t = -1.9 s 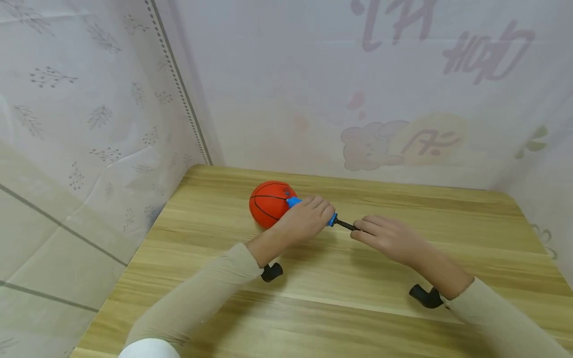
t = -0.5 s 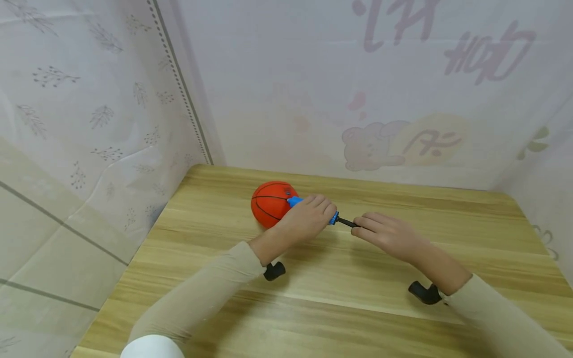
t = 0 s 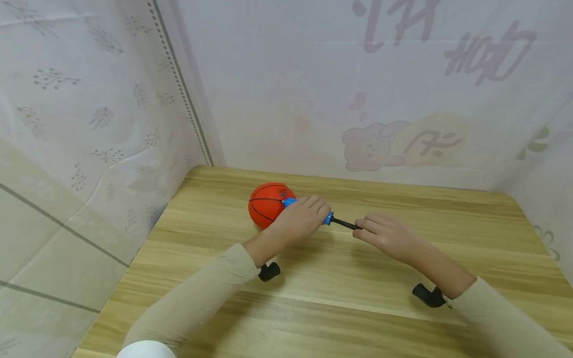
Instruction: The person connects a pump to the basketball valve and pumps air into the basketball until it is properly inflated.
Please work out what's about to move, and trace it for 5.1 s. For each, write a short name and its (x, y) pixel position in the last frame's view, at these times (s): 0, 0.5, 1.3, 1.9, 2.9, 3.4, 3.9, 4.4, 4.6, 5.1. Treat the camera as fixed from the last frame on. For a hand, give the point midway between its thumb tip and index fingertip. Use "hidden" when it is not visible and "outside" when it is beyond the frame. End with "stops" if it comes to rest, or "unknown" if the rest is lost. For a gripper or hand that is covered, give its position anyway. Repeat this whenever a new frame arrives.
blue hand pump with black plunger: (312, 212) (314, 211) (315, 212) (314, 211) (315, 214) (318, 214) (322, 216) (318, 214) (317, 214) (324, 216)
left hand: (318, 215) (318, 215) (321, 217) (319, 216) (321, 217) (324, 217) (328, 222) (324, 218) (323, 217) (330, 221)
right hand: (351, 236) (373, 242) (351, 235) (376, 241) (369, 243) (374, 242) (348, 233) (378, 245) (384, 246) (353, 236)

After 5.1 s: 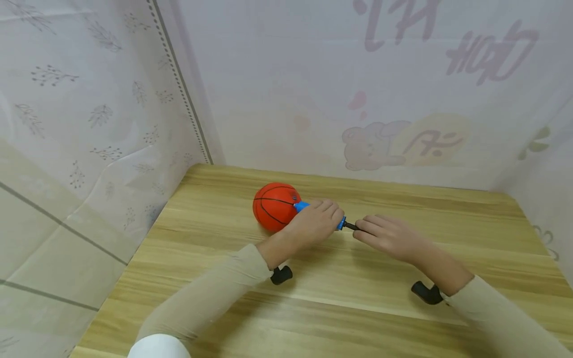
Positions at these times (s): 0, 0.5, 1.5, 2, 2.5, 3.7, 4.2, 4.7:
small orange basketball: (278, 207) (278, 207) (287, 207) (288, 208) (289, 208) (294, 207) (295, 208) (286, 209)
blue hand pump with black plunger: (323, 215) (330, 212) (338, 213) (339, 214) (338, 213) (347, 215) (349, 215) (426, 225)
left hand: (329, 220) (333, 217) (299, 210) (300, 211) (302, 211) (307, 213) (306, 214) (295, 206)
right hand: (353, 235) (355, 229) (356, 231) (324, 211) (306, 210) (319, 219) (320, 219) (390, 220)

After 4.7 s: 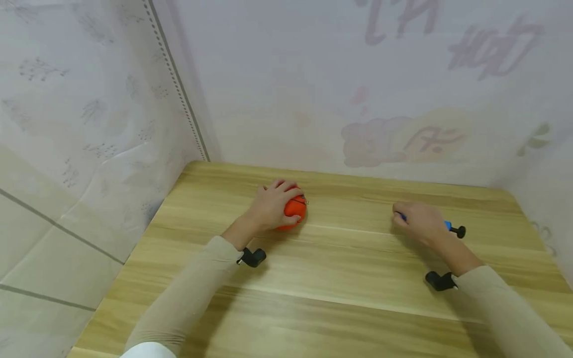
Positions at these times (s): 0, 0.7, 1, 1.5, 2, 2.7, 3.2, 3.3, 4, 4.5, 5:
small orange basketball: (285, 207) (288, 207) (288, 206) (291, 206) (293, 207) (295, 209) stops
blue hand pump with black plunger: (426, 222) (364, 216) (343, 211) (347, 212) (349, 215) (353, 216) (354, 215) (354, 213) (355, 217) (389, 207) (387, 218)
left hand: (294, 204) (303, 209) (305, 211) (307, 213) (307, 214) (309, 216) (310, 216) (310, 216) (310, 217) (309, 213) (305, 202)
right hand: (389, 217) (325, 215) (306, 212) (312, 217) (317, 220) (320, 223) (323, 223) (324, 223) (326, 225) (353, 213) (353, 224)

